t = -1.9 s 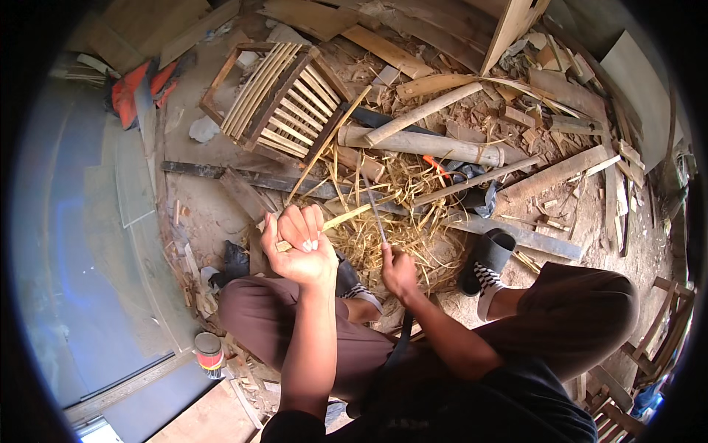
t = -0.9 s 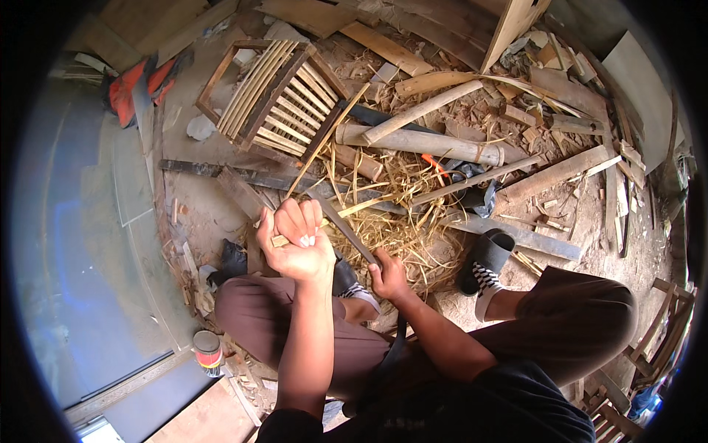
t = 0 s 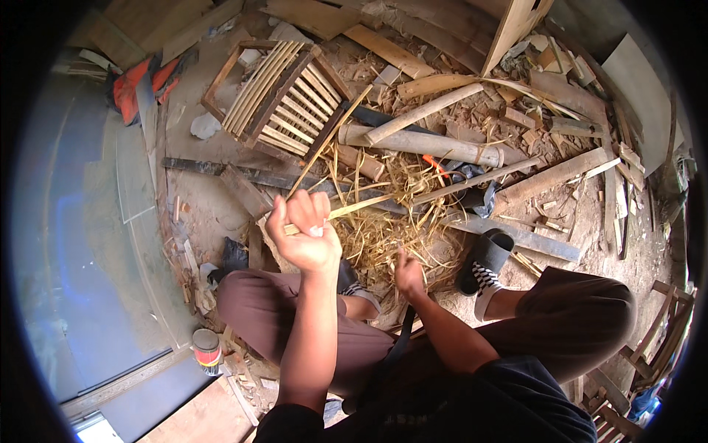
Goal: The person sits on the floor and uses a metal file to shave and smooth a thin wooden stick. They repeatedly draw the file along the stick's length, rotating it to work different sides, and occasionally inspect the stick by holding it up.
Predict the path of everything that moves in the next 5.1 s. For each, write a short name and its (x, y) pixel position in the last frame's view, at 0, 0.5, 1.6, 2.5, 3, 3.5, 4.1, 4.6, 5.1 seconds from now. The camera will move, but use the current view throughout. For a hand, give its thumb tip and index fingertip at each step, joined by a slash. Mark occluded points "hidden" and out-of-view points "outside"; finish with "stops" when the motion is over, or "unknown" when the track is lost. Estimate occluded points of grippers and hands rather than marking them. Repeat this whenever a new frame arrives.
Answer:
thin wooden stick: (338, 212) (330, 215) (328, 219) (331, 211) (333, 209) (334, 215) (303, 208) (279, 179) (307, 182)
long metal file (blade) with wooden handle: (400, 238) (407, 228) (404, 233) (384, 230) (400, 229) (391, 236) (411, 222) (557, 100) (488, 115)
left hand: (272, 199)/(300, 238) (258, 203)/(286, 241) (249, 221)/(283, 256) (241, 218)/(278, 251) (246, 213)/(282, 246) (256, 215)/(289, 252) (190, 217)/(221, 228) (164, 213)/(181, 213) (163, 219)/(174, 221)
right hand: (396, 251)/(398, 264) (407, 244)/(410, 269) (404, 245)/(406, 264) (386, 240)/(388, 252) (401, 247)/(403, 254) (396, 252)/(397, 262) (413, 237)/(415, 259) (525, 143)/(525, 159) (476, 132)/(473, 152)

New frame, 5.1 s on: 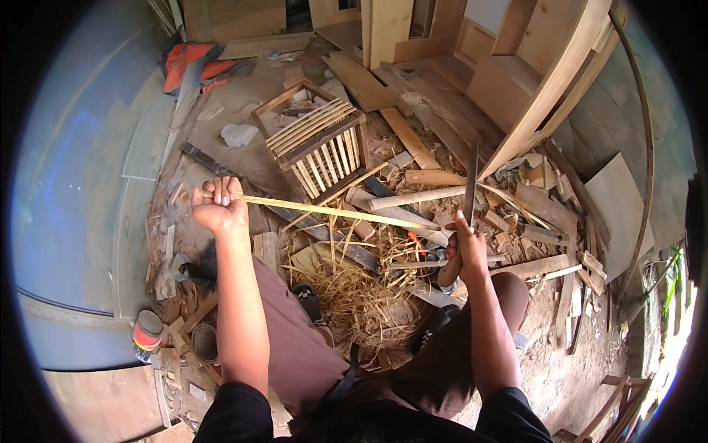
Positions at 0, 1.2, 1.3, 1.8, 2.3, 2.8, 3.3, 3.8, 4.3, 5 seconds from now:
thin wooden stick: (330, 210) (324, 197) (339, 173) (339, 117) (309, 115) (427, 125) (455, 208) (422, 217) (385, 200) (319, 220)
long metal file (blade) with wooden handle: (469, 205) (461, 208) (461, 205) (441, 198) (441, 197) (463, 196) (488, 209) (474, 224) (448, 237) (449, 241)
left hand: (195, 185)/(207, 190) (232, 186)/(264, 165) (285, 170)/(321, 167) (368, 161)/(372, 148) (337, 153)/(331, 141) (384, 194)/(383, 175) (390, 228)/(403, 215) (330, 221)/(347, 209) (299, 182)/(329, 184) (242, 171)/(276, 175)
right hand: (457, 215)/(450, 230) (446, 223)/(445, 226) (442, 218)/(442, 220) (418, 220)/(418, 222) (420, 220)/(417, 217) (436, 209)/(436, 207) (486, 201)/(480, 187) (482, 208)/(479, 207) (450, 213)/(446, 217) (454, 221)/(444, 226)

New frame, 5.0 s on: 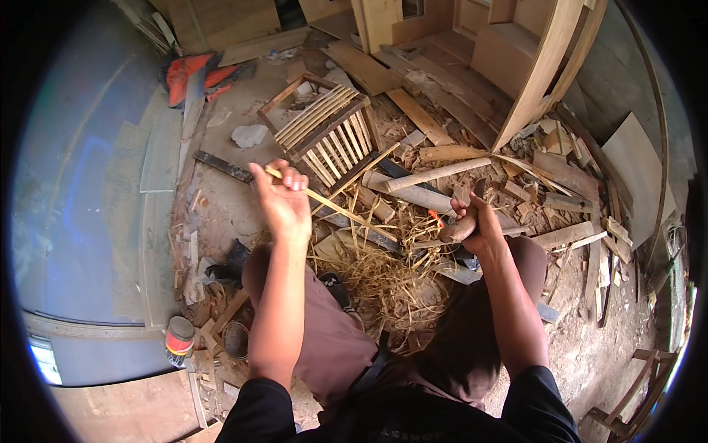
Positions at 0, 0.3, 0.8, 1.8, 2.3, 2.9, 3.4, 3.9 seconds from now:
thin wooden stick: (330, 204) (346, 208) (355, 209) (356, 222) (361, 219) (353, 217) stops
long metal file (blade) with wooden handle: (468, 214) (463, 209) (467, 209) (398, 258) (381, 244) (366, 235) (364, 227) (367, 237)
left hand: (248, 166)/(281, 165) (314, 166)/(329, 182) (325, 171)/(336, 191) (308, 167)/(315, 207) (321, 169)/(325, 209) (310, 173)/(318, 213) stops
right hand: (470, 193)/(461, 199) (461, 195)/(450, 202) (464, 194)/(456, 199) (399, 274)/(388, 290) (388, 265)/(380, 281) (370, 256)/(368, 270) stops

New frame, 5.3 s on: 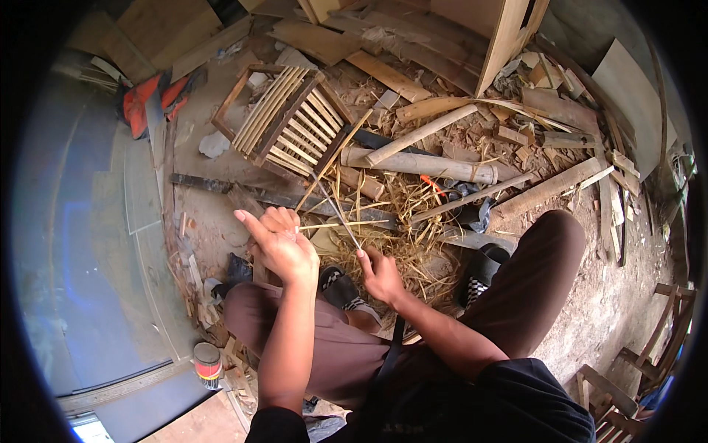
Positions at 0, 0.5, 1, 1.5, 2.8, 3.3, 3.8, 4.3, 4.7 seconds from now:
thin wooden stick: (332, 225) (336, 221) (339, 220) (338, 217) (325, 217) (328, 220) (315, 220) (313, 215) (312, 213)
long metal file (blade) with wooden handle: (346, 225) (355, 215) (357, 217) (368, 224) (400, 232) (340, 223) (329, 222) (343, 231) (344, 226)
left hand: (235, 213)/(275, 243) (262, 208)/(301, 245) (270, 209)/(308, 248) (269, 205)/(306, 242) (255, 193)/(283, 230) (272, 198)/(294, 243) (255, 202)/(279, 245) (248, 200)/(273, 240) (245, 200)/(270, 239)
right hand: (360, 252)/(363, 258) (365, 240)/(365, 252) (368, 243)/(371, 256) (377, 248)/(375, 260) (404, 247)/(402, 270) (351, 239)/(355, 260) (345, 242)/(353, 261) (353, 245)/(360, 261) (352, 245)/(354, 255)

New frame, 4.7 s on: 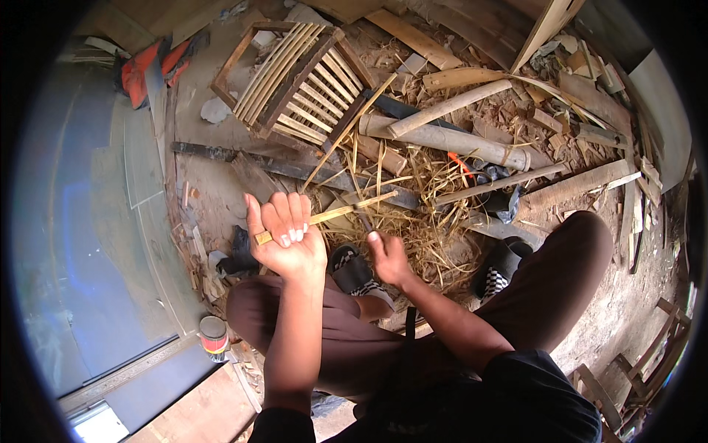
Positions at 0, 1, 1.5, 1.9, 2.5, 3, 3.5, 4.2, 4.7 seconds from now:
long metal file (blade) with wooden handle: (360, 210) (331, 219) (341, 215) (345, 209) (357, 205) (369, 205) (400, 211) stops
left hand: (245, 199)/(277, 247) (244, 212)/(278, 258) (252, 206)/(284, 254) (250, 205)/(282, 256) (258, 196)/(290, 249) (245, 195)/(278, 244) (235, 197)/(265, 247) (250, 181)/(282, 236) (248, 181)/(281, 234)
right hand: (368, 233)/(369, 242) (357, 250)/(365, 256) (360, 251)/(368, 254) (364, 244)/(373, 250) (373, 230)/(376, 246) (379, 222)/(379, 240) (402, 226)/(401, 249) (398, 225)/(398, 242) (399, 226)/(401, 247)

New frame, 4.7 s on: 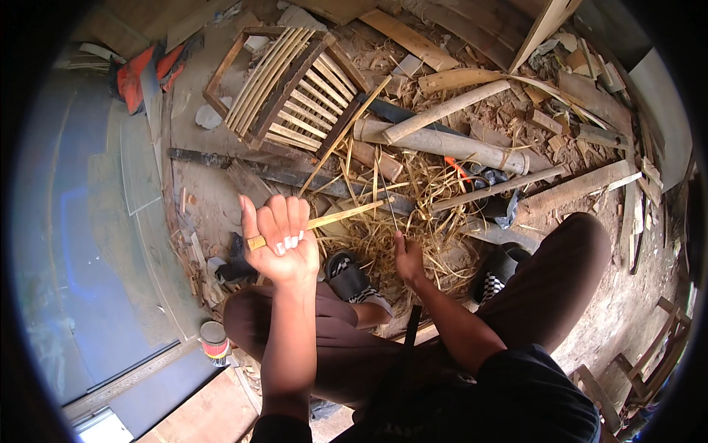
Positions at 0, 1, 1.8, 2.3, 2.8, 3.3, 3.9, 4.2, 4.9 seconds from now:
thin wooden stick: (317, 221) (319, 224) (332, 227) (334, 233) (340, 234) (335, 227) (313, 222) (323, 236) (324, 238)
long metal file (blade) with wooden handle: (394, 217) (403, 225) (373, 207) (400, 222) (405, 225) (400, 218) (340, 225) (318, 219) (350, 226)
left hand: (237, 201)/(273, 254) (226, 206)/(266, 253) (236, 225)/(272, 261) (257, 217)/(275, 260) (263, 221)/(277, 261) (256, 213)/(275, 254) (210, 219)/(244, 250) (230, 240)/(272, 273) (232, 238)/(277, 267)
right hand: (396, 233)/(398, 253) (403, 240)/(407, 262) (380, 236)/(380, 259) (402, 240)/(404, 269) (408, 242)/(410, 264) (405, 240)/(405, 264) (362, 256)/(369, 264) (351, 255)/(360, 269) (360, 256)/(366, 270)

